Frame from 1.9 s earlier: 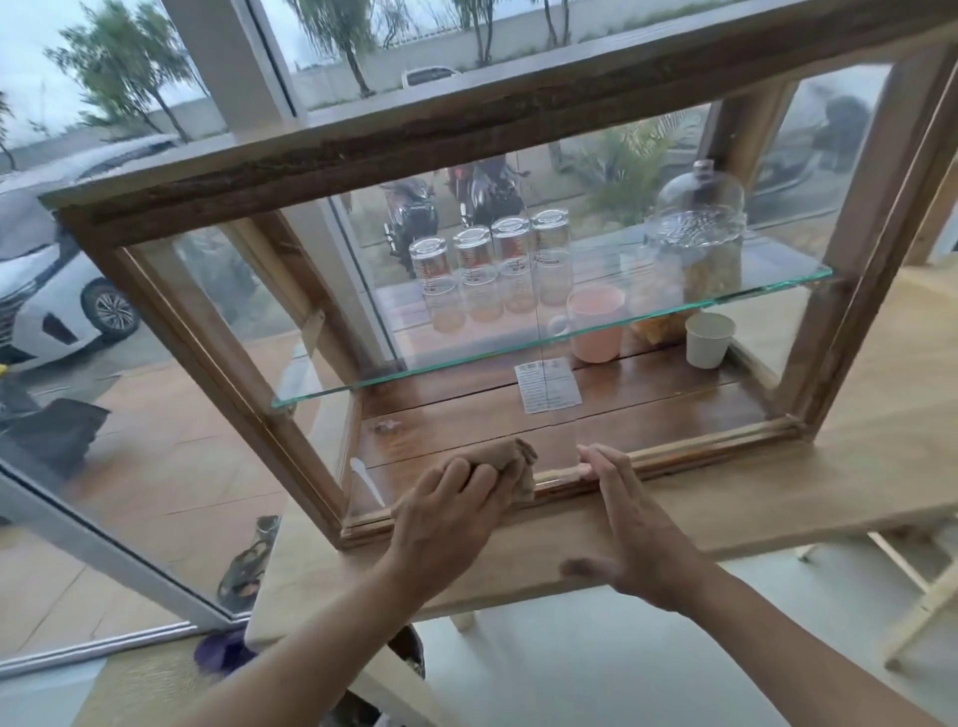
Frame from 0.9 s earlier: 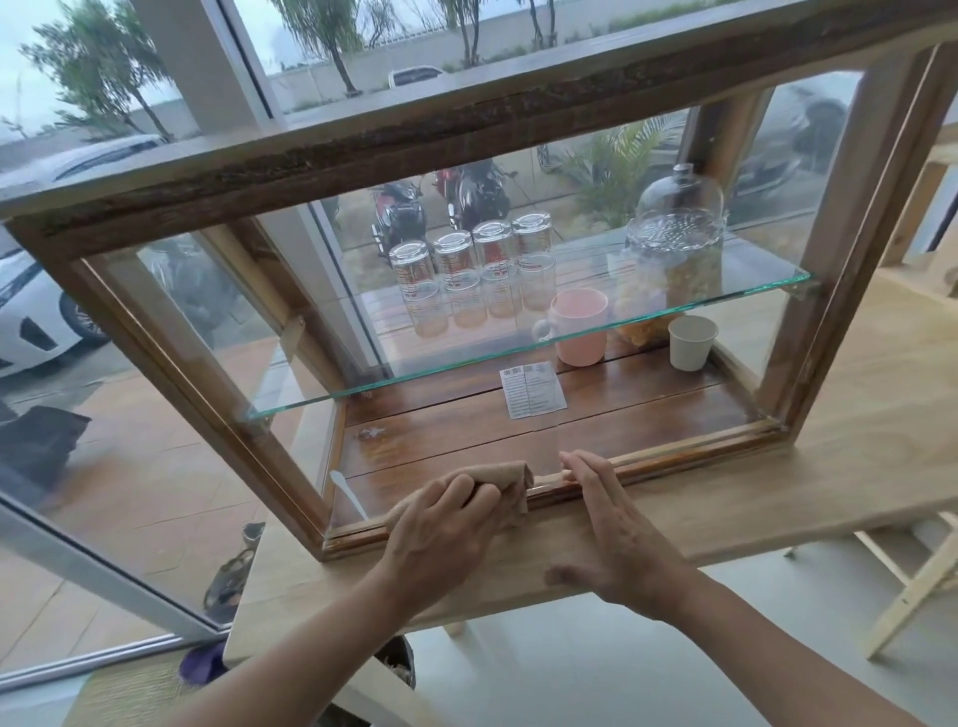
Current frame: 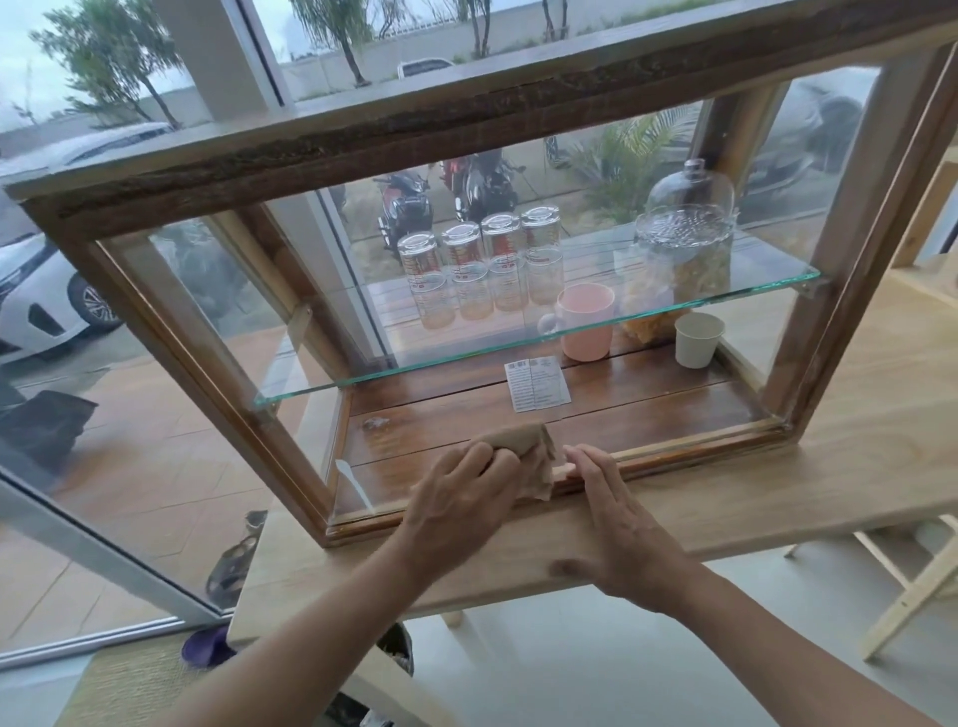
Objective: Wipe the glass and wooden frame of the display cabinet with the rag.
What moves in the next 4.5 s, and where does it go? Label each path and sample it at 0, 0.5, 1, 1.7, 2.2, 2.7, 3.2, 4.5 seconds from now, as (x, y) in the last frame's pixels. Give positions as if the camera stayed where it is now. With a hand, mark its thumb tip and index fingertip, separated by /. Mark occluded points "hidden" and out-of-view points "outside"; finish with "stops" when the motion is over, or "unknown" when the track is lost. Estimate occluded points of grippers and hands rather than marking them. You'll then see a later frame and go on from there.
brown rag: (512, 457) (436, 439) (449, 397) (395, 490) (387, 493) (416, 487) (371, 487) (377, 512)
left hand: (509, 464)/(534, 439) (429, 449)/(449, 414) (440, 418)/(439, 380) (404, 487)/(369, 471) (373, 498)/(341, 496) (416, 482)/(396, 480) (364, 492)/(321, 493) (341, 501)/(359, 509)

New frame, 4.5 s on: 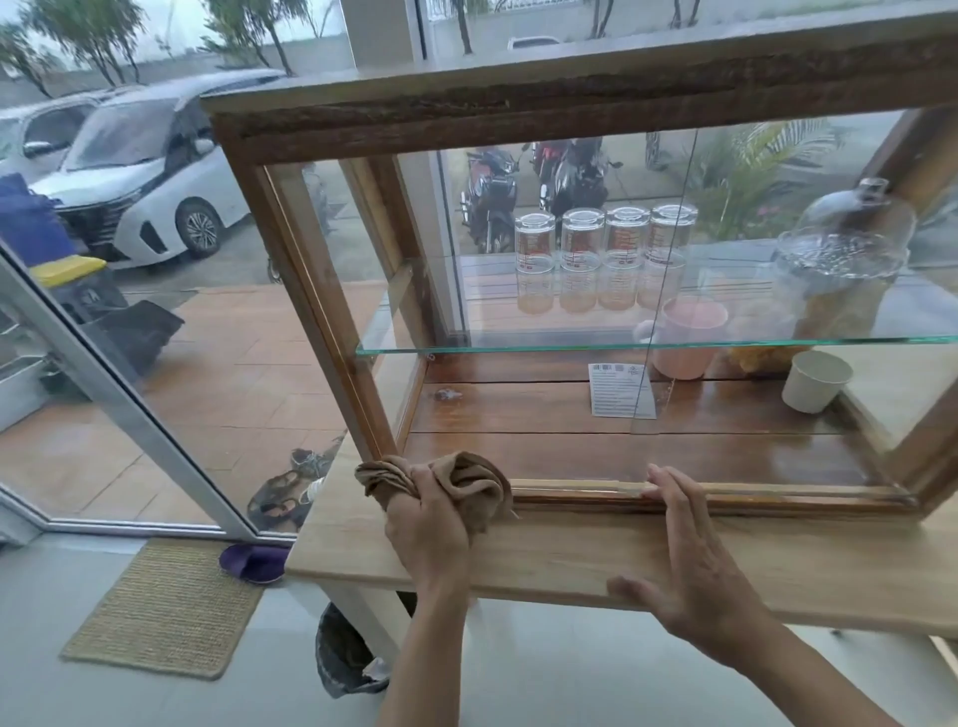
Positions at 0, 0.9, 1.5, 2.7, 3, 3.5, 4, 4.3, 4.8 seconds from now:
brown rag: (446, 484) (473, 457) (492, 469) (434, 449) (475, 448) (420, 468) (513, 455) (482, 458) (533, 338)
left hand: (414, 466)/(428, 476) (451, 434)/(457, 442) (487, 452)/(479, 454) (412, 438)/(382, 432) (463, 434)/(436, 428) (410, 459)/(378, 451) (506, 431)/(486, 421) (480, 438)/(452, 421) (549, 333)/(533, 336)

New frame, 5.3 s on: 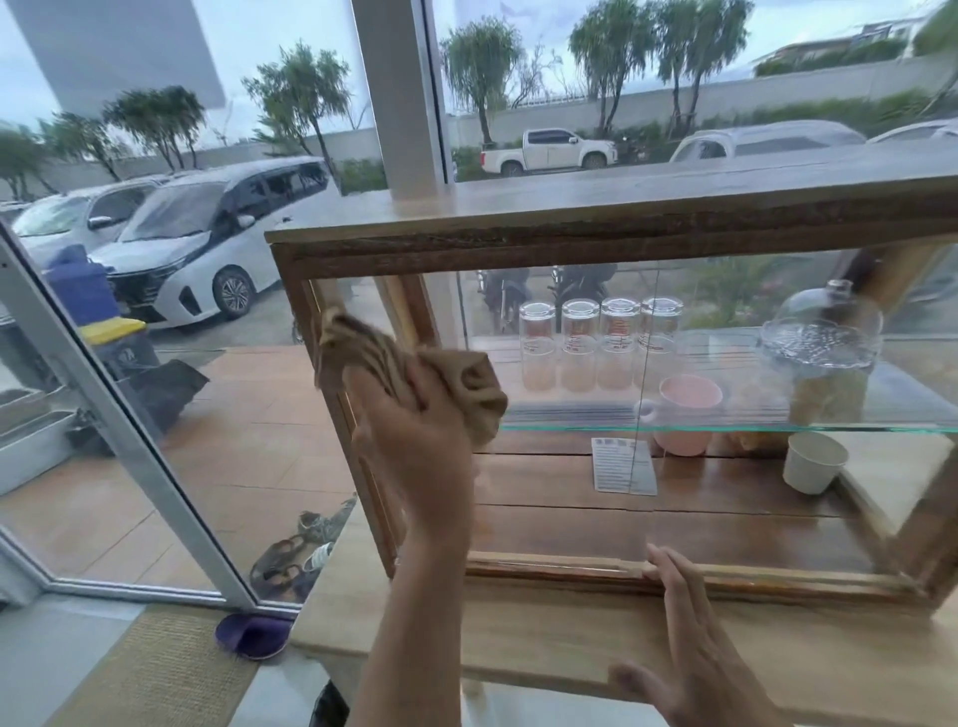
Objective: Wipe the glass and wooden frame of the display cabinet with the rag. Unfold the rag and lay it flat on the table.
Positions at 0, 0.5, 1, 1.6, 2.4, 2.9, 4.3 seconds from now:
brown rag: (416, 378) (506, 422) (565, 310) (436, 437) (843, 622) outside outside
left hand: (408, 363)/(393, 373) (523, 411)/(503, 398) (570, 348)/(567, 319) (440, 444)/(439, 424) (784, 520)/(799, 517) outside outside
right hand: (598, 668)/(632, 545) (601, 650)/(638, 544) (597, 665)/(632, 545) (598, 665)/(639, 545) (866, 600)/(843, 538) outside outside

